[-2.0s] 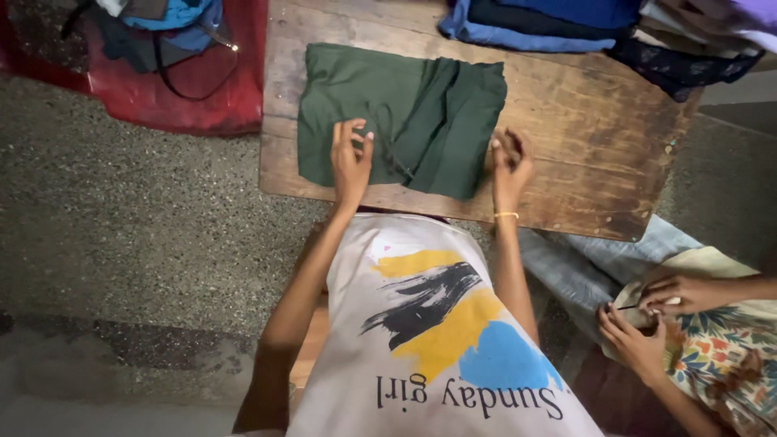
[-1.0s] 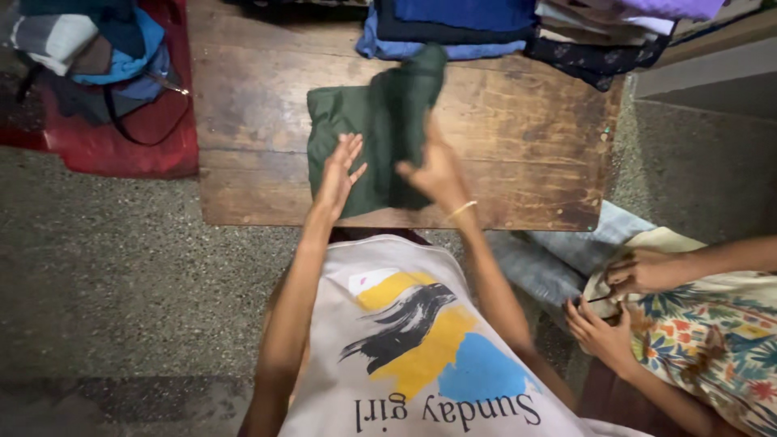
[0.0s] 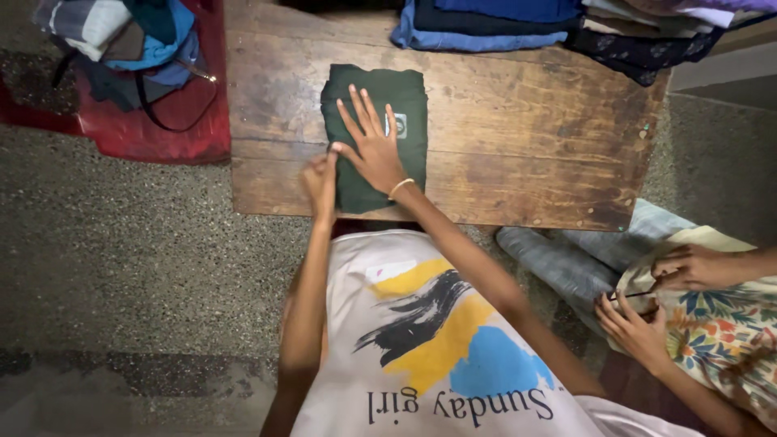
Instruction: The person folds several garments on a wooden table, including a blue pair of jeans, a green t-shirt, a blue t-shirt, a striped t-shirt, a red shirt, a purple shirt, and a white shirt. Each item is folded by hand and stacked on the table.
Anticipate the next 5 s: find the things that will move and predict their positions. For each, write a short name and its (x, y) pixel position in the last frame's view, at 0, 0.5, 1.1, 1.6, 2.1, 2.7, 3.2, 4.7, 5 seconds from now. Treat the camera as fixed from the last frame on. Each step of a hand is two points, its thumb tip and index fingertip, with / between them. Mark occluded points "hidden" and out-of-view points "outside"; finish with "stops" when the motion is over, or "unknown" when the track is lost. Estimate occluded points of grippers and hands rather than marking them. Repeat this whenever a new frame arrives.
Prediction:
dark green t-shirt with logo: (378, 136) (375, 144) (365, 141) (358, 144) (364, 141) (364, 134) (344, 141) (358, 134) (363, 136)
left hand: (334, 150)/(340, 158) (427, 103)/(419, 75) (402, 74)/(386, 51) (396, 90)/(388, 81) (397, 71)/(390, 50) (316, 122)/(309, 117) (353, 99)/(356, 65) (288, 195)/(325, 197) (322, 165)/(325, 167)
right hand: (333, 146)/(339, 100) (430, 163)/(432, 154) (428, 165)/(429, 159) (411, 181)/(414, 175) (429, 194)/(428, 187) (412, 149)/(415, 150) (414, 201)/(407, 201) (476, 130)/(440, 145) (412, 121)/(436, 142)

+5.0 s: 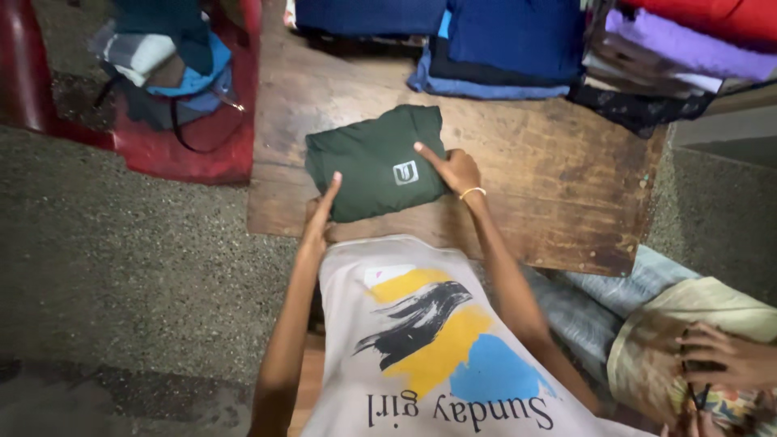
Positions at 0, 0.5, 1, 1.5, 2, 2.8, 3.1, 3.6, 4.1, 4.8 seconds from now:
dark green t-shirt with logo: (378, 163) (375, 148) outside outside outside outside stops
navy blue garment: (512, 36) (512, 36) (512, 36) (512, 36) (512, 36) (512, 36) outside (637, 57) (472, 197) (601, 150)
left hand: (338, 184)/(339, 188) (342, 169)/(336, 152) outside outside outside (302, 202)/(302, 191) (302, 175)/(299, 170) (418, 158)/(426, 148) (397, 160)/(413, 170) (484, 213)/(536, 197)
right hand: (424, 150)/(445, 172) (419, 155)/(418, 145) outside outside outside (456, 31)/outside (473, 27)/outside (546, 146)/(565, 98) (513, 248)/(512, 231) (539, 180)/(524, 164)

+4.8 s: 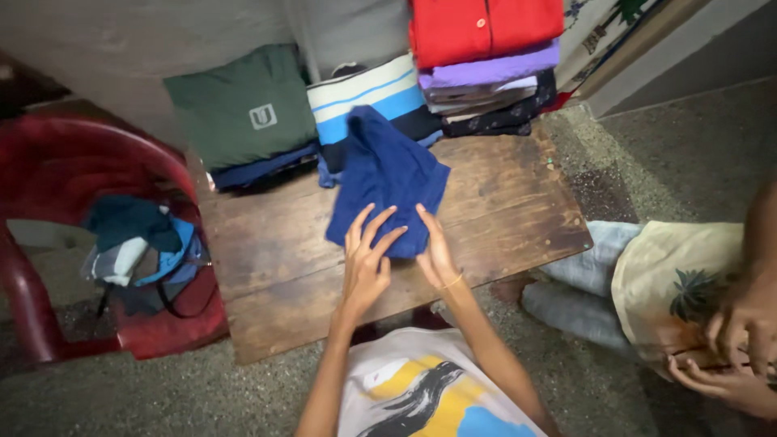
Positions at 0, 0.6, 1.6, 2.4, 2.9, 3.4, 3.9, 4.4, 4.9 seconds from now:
navy blue garment: (388, 182) (418, 249) (399, 243) (402, 239) (397, 243) (392, 259) (425, 239) (419, 248) (411, 235)
left hand: (379, 261)/(402, 229) (345, 274)/(344, 246) (358, 234)/(331, 205) (367, 257)/(367, 238) (350, 265)/(339, 243) (342, 269)/(330, 266) (455, 270)/(442, 247) (404, 253)/(400, 247) (409, 245)/(406, 243)
right hand: (423, 214)/(411, 207) (475, 258)/(470, 256) (434, 217)/(434, 179) (445, 224)/(443, 200) (357, 263)/(353, 232) (343, 272)/(351, 243) (440, 229)/(450, 224) (428, 256)/(441, 240) (423, 245)/(451, 215)

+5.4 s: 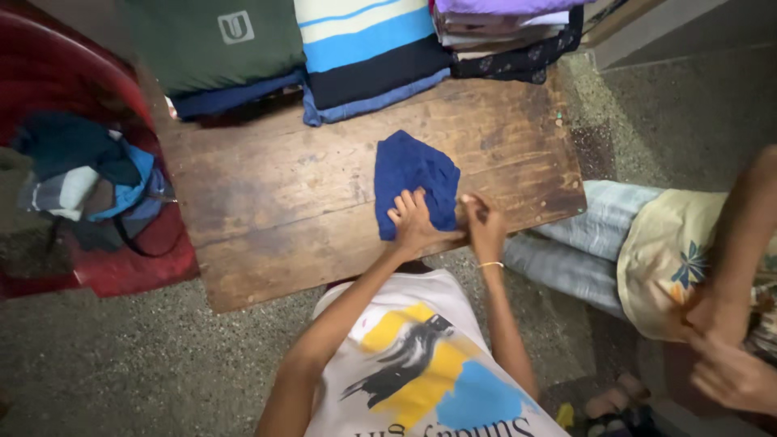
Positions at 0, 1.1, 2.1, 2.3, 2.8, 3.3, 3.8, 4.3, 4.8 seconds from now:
navy blue garment: (414, 183) (413, 182) (361, 187) (366, 187) (365, 209) (380, 210) (406, 205) (415, 209) (385, 166)
left hand: (461, 237)/(419, 191) (434, 232)/(418, 205) (280, 216)/(269, 212) (298, 215)/(289, 210) (278, 217)/(249, 220) (323, 214)/(306, 195) (437, 239)/(423, 196) (397, 215)/(392, 202) (375, 188)/(360, 176)
right hand: (465, 200)/(470, 192) (486, 203)/(483, 195) (374, 164)/(371, 127) (364, 170)/(360, 135) (366, 210)/(342, 202) (340, 237)/(328, 188) (429, 205)/(427, 195) (437, 221)/(426, 195) (360, 208)/(360, 189)

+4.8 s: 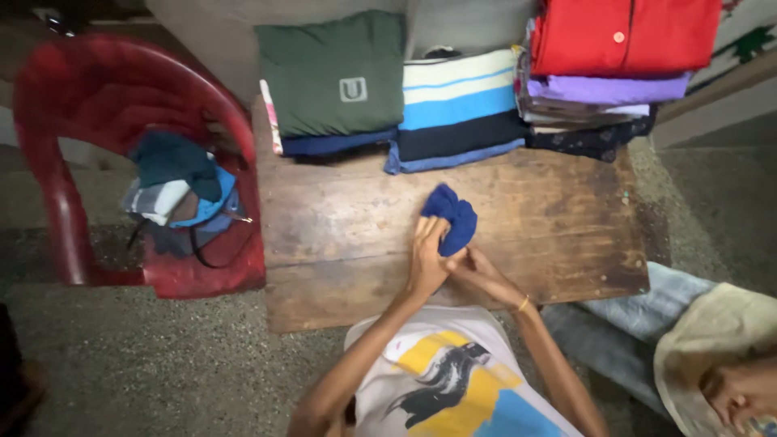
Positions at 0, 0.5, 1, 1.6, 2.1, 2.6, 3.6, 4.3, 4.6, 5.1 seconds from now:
navy blue garment: (450, 218) (312, 48) (302, 76) stops
black, blue and white striped t-shirt: (460, 106) (460, 106) (452, 106) (458, 119) (451, 266) (449, 273) (411, 257) stops
left hand: (464, 246)/(450, 233) (345, 72)/(325, 30) (346, 215)/(338, 191) (289, 214)/(295, 206) (400, 272)/(391, 247) (482, 350)/(482, 334) (322, 282)/(306, 290) (397, 248)/(383, 224) (397, 249)/(383, 225) (387, 251)/(377, 231)
right hand: (449, 263)/(446, 244) (343, 94)/(339, 77) (405, 155)/(426, 108) (446, 154)/(452, 148) (441, 281)/(435, 275) (464, 285)/(470, 296) (486, 248)/(498, 226) (424, 244)/(439, 214) (441, 242)/(449, 218) (478, 250)/(487, 221)

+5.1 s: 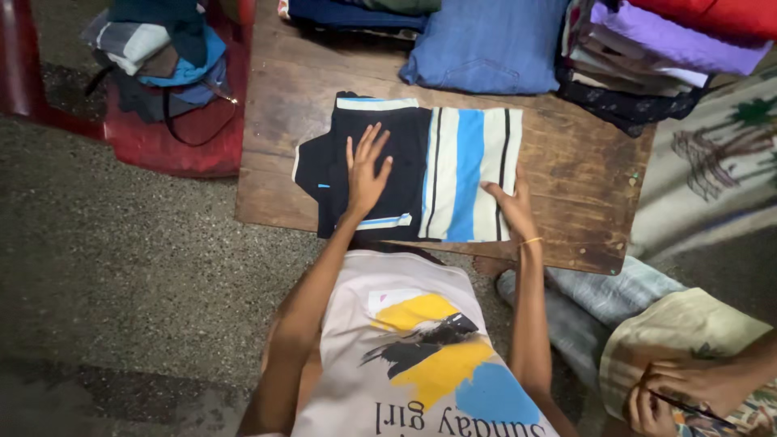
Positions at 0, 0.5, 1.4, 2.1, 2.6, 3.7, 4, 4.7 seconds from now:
black, blue and white striped t-shirt: (415, 170) (351, 171) (356, 162) (407, 172) (418, 174) (514, 54) (516, 20) outside
left hand: (392, 157)/(387, 132) (318, 159)/(316, 147) (322, 147)/(306, 141) (416, 138)/(410, 104) (385, 167)/(376, 152) (472, 45)/(448, 28) (472, 4)/outside outside
right hand: (486, 185)/(505, 159) (334, 214)/(322, 174) (382, 177)/(391, 178) (515, 217)/(500, 220) (461, 180)/(476, 164) (561, 75)/(587, 49) (563, 46)/(594, 27) (566, 6)/outside

